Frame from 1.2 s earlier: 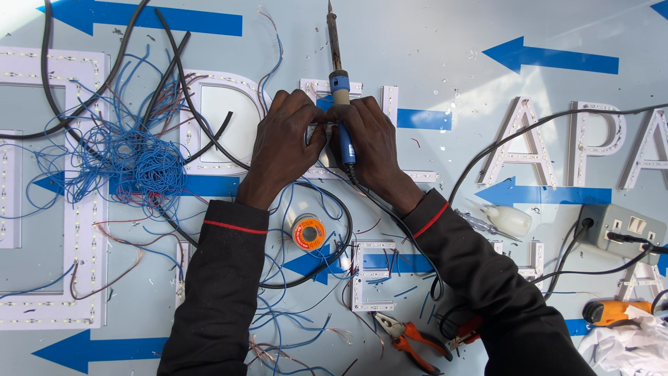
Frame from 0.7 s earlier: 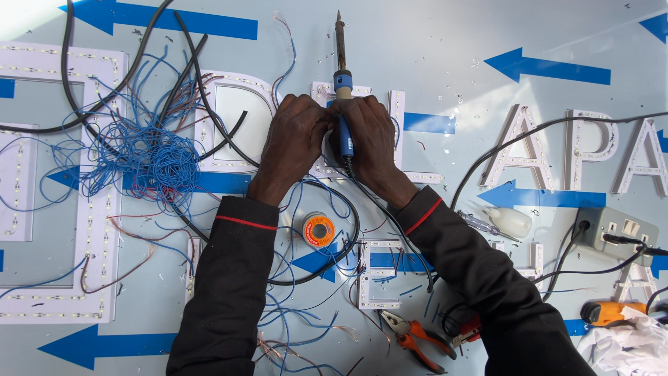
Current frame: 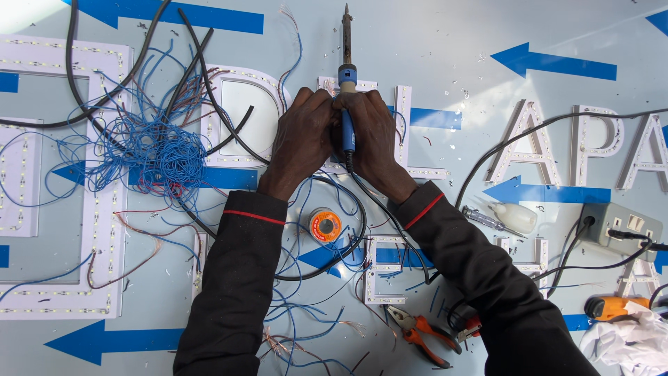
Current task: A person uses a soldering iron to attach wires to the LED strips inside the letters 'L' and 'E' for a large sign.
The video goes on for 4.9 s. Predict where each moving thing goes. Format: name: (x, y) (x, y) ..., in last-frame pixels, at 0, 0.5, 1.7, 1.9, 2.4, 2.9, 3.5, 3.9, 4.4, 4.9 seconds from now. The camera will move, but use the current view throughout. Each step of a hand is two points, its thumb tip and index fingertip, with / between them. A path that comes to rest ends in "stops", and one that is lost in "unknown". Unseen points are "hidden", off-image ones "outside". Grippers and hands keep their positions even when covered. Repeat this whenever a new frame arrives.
blue-handled soldering iron: (348, 88) (343, 87) (347, 93) (344, 94) (346, 92) (344, 93) (351, 93) (352, 99) (382, 106) (393, 198)
right hand: (334, 125)/(335, 108) (334, 120)/(332, 108) (340, 124)/(339, 114) (337, 127)/(336, 115) (334, 125)/(336, 115) (337, 122)/(335, 115) (345, 122)/(342, 113) (360, 128)/(344, 118) (361, 141)/(361, 109) (386, 210)/(390, 189)

